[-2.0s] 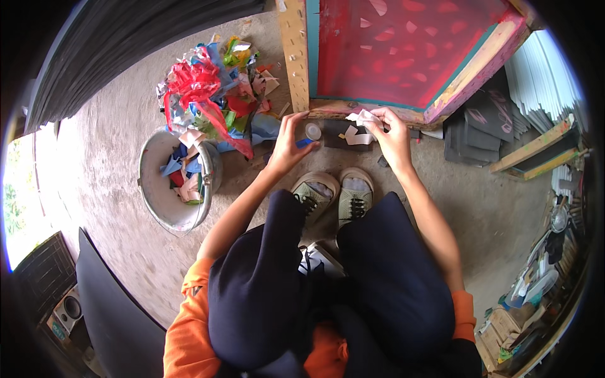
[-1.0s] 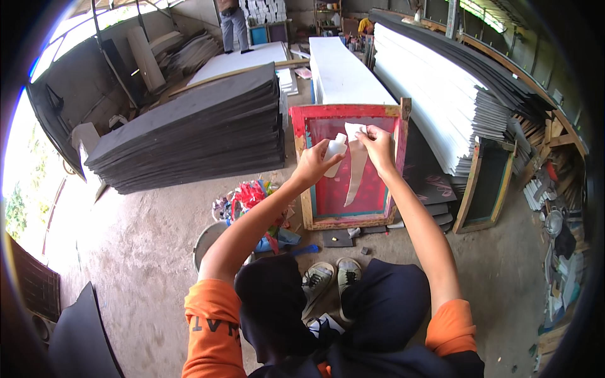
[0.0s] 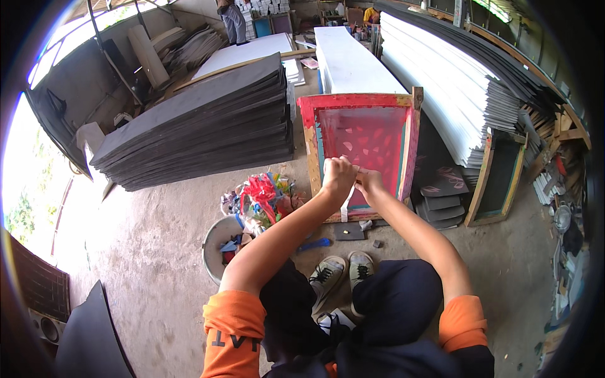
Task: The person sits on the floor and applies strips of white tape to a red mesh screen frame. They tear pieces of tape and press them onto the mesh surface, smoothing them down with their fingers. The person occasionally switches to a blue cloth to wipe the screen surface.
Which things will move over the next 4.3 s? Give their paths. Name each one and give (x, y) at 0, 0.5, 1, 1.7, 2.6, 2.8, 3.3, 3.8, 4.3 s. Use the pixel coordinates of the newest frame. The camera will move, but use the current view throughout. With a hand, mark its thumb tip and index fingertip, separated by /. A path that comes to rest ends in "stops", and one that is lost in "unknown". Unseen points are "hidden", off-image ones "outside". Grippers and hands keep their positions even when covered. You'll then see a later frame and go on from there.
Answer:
small white plastic bottle: (340, 168) (348, 174) (348, 170) (339, 168) (342, 179) (341, 181) (324, 204) (326, 230) (327, 220)
white cloth strip: (350, 192) (358, 187) (358, 182) (353, 181) (351, 195) (351, 194) (353, 203) (347, 225) (373, 149)
left hand: (340, 181)/(339, 170) (353, 183)/(344, 173) (350, 178)/(346, 166) (343, 178)/(335, 164) (340, 183)/(341, 178) (339, 187)/(339, 177) (330, 212)/(325, 199) (330, 238)/(329, 226) (311, 178)/(311, 174)
right hand: (352, 170)/(347, 171) (362, 170)/(358, 170) (364, 168)/(359, 167) (363, 167)/(358, 166) (358, 183)/(353, 180) (359, 181)/(352, 182) (359, 195)/(356, 194) (353, 220)/(351, 220) (379, 136)/(381, 130)

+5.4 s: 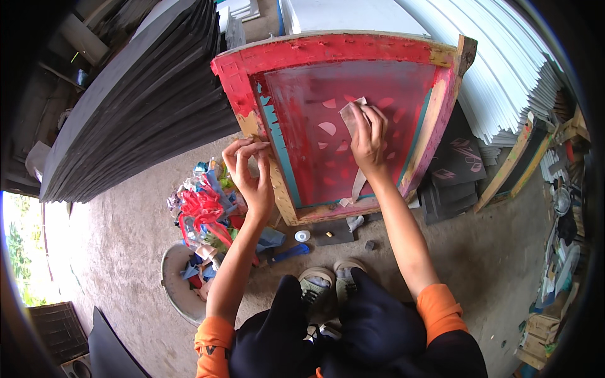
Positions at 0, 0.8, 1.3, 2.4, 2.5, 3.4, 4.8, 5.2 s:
white cloth strip: (354, 118) (335, 111) (325, 119) (348, 110) (357, 117) (396, 104) (381, 126) (375, 124)
left hand: (264, 152)/(264, 148) (273, 142)/(243, 122) (276, 146)/(247, 127) (275, 141)/(240, 125) (276, 140)/(242, 124) (310, 76)/(301, 39) (319, 81)/(306, 45) (318, 80)/(307, 44)
right hand: (357, 123)/(352, 106) (321, 140)/(333, 101) (304, 156)/(316, 117) (327, 136)/(355, 104) (335, 138)/(362, 107) (347, 118)/(385, 95) (334, 144)/(366, 115) (333, 143)/(367, 115)

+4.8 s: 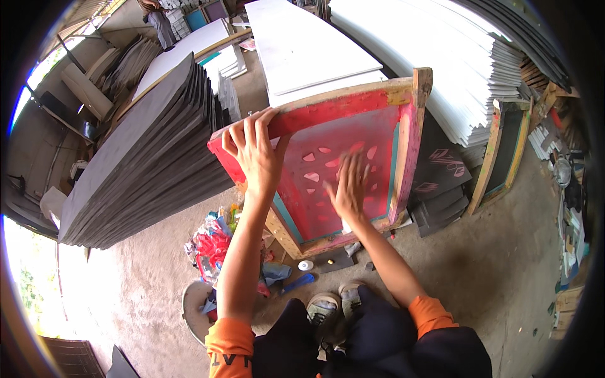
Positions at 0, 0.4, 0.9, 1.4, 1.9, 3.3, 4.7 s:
white cloth strip: (353, 159) (348, 158) (318, 145) (313, 157) (311, 158) (307, 165) (188, 297)
left hand: (288, 135)/(271, 111) (287, 134)/(272, 109) (285, 135)/(270, 111) (286, 131)/(271, 108) (288, 126)/(273, 104) (269, 169)/(264, 150) (183, 302)/(182, 297)
right hand: (317, 181)/(338, 153) (317, 181)/(339, 152) (293, 177)/(309, 145) (296, 190)/(306, 160) (300, 187)/(309, 157) (312, 164)/(305, 136) (191, 293)/(192, 289)

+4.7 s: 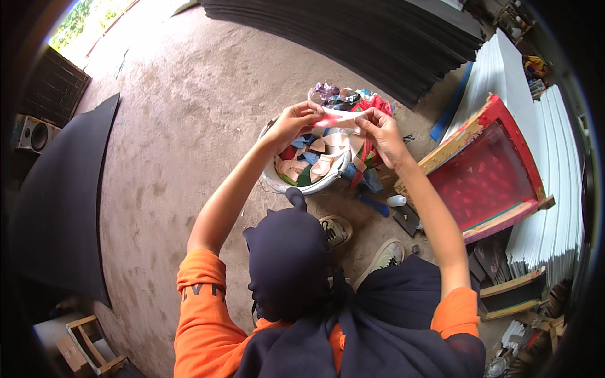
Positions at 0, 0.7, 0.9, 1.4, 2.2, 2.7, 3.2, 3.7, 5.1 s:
small white plastic bottle: (397, 200) (397, 200) (397, 200) (397, 200) (397, 200) (392, 203) (443, 185) (474, 184) (454, 192)
white cloth strip: (338, 119) (364, 175) (392, 182) (464, 209) (430, 216) (413, 208) (449, 197) (472, 191) (445, 198)
left hand: (322, 116)/(325, 113) (339, 162)/(342, 158) (372, 158)/(375, 155) (454, 207)/(458, 194) (399, 198)/(406, 185) (387, 210)/(395, 195) (438, 194)/(442, 177) (468, 192)/(468, 169) (449, 198)/(448, 181)
right hand: (357, 122)/(357, 120) (378, 167)/(381, 164) (405, 178)/(411, 174) (465, 204)/(471, 196) (433, 214)/(434, 214) (417, 208)/(421, 205) (454, 193)/(460, 188) (482, 182)/(481, 173) (460, 192)/(456, 187)

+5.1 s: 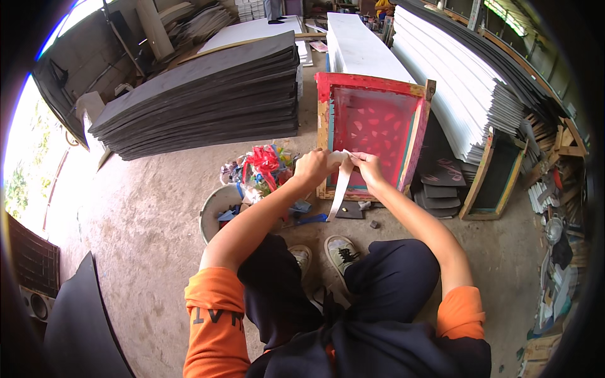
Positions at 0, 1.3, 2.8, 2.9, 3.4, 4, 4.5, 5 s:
small white plastic bottle: (332, 160) (331, 157) (319, 206) (319, 204) stops
white cloth strip: (344, 170) (340, 168) (341, 201) (348, 198) (395, 151) (390, 126) (382, 128) (371, 124)
left hand: (338, 167)/(329, 158) (333, 166)/(332, 153) (322, 212)/(319, 197) (323, 209)/(319, 196) (332, 136)/(333, 123) (354, 95)/(351, 76) stops
right hand: (350, 156)/(346, 156) (348, 155)/(342, 156) (349, 196)/(347, 195) (357, 193)/(355, 192) (398, 149)/(398, 148) (386, 121)/(389, 120) (364, 133)/(377, 118) (348, 136)/(364, 117)

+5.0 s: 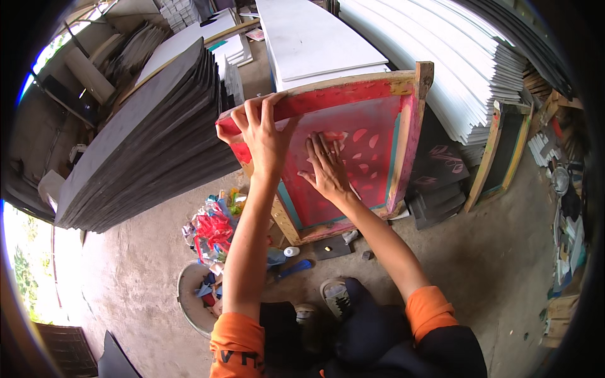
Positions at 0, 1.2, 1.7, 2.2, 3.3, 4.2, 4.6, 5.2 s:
white cloth strip: (332, 143) (369, 144) (355, 150) (365, 146) (347, 148) (366, 147) (354, 145) (339, 132)
left hand: (294, 117)/(280, 95) (297, 116)/(280, 98) (296, 116)/(281, 97) (298, 115)/(281, 96) (297, 120)/(280, 99) (298, 115)/(281, 95) (291, 109)/(281, 93) (261, 112)/(259, 94)
right hand: (304, 167)/(319, 136) (344, 156)/(361, 129) (332, 153)/(354, 124) (323, 151)/(352, 127) (312, 169)/(332, 139) (324, 155)/(352, 133) (320, 162)/(342, 136) (311, 148)/(329, 120)

